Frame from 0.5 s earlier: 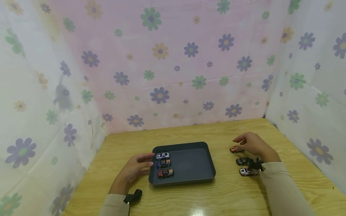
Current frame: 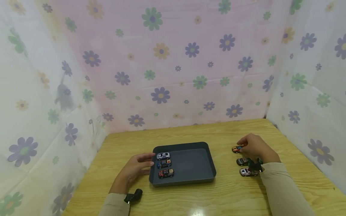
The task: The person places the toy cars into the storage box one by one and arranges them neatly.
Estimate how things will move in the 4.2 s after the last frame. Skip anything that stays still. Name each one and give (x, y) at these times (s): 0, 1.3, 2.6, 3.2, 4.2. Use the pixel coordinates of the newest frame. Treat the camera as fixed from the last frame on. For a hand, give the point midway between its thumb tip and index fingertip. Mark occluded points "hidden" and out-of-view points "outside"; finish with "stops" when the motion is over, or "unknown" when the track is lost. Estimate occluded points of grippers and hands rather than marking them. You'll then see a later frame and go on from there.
orange and red toy car: (238, 149) (234, 150) (225, 145) (214, 141) (198, 141)
right hand: (236, 148) (231, 151) (222, 146) (212, 142) (195, 142)

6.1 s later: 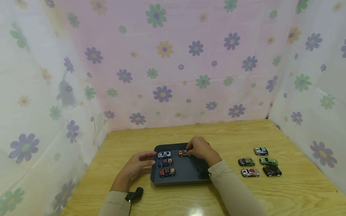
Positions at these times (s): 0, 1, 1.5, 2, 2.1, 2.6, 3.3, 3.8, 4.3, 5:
dark green and black toy car: (247, 162) (247, 162) (247, 162) (247, 162) (247, 162) (247, 162) (247, 162) (246, 162) (243, 162) (237, 163)
right hand: (183, 152) (190, 146) (204, 146) (223, 149) (227, 150) (241, 155) (243, 162) (243, 162) (240, 162) (234, 163)

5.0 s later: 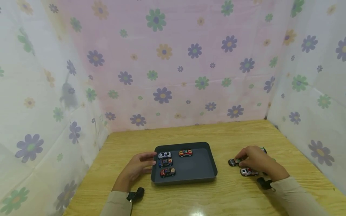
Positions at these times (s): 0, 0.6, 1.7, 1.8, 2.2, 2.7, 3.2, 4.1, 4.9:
dark green and black toy car: (236, 162) (229, 155) (205, 149) (203, 149) (198, 149) (190, 154) (190, 157) (189, 161) (187, 161)
right hand: (233, 162) (226, 155) (202, 150) (201, 149) (195, 150) (190, 154) (188, 157) (186, 160) (186, 160)

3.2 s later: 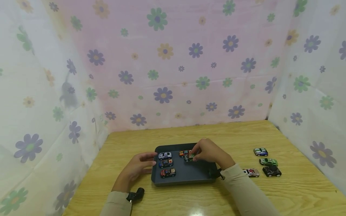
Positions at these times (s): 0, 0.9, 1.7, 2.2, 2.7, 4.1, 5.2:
right hand: (188, 158) (187, 161) (186, 161) (186, 160) (193, 156) (239, 162) (245, 173)

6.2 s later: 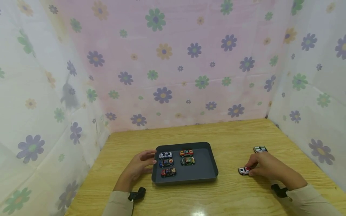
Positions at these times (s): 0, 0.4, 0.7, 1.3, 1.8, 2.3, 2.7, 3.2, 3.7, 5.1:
white and red toy car: (247, 171) (245, 171) (243, 170) (238, 167) (225, 156) (211, 155) (198, 157) (189, 161) (189, 166) (188, 170)
right hand: (242, 172) (241, 172) (239, 172) (234, 167) (221, 158) (206, 157) (195, 159) (187, 162) (186, 167) (185, 168)

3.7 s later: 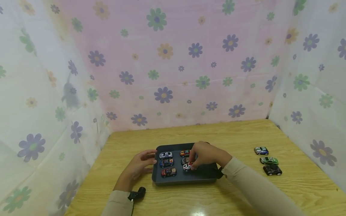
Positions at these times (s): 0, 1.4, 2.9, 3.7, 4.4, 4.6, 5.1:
right hand: (186, 167) (186, 168) (234, 147) (253, 143) (257, 149) stops

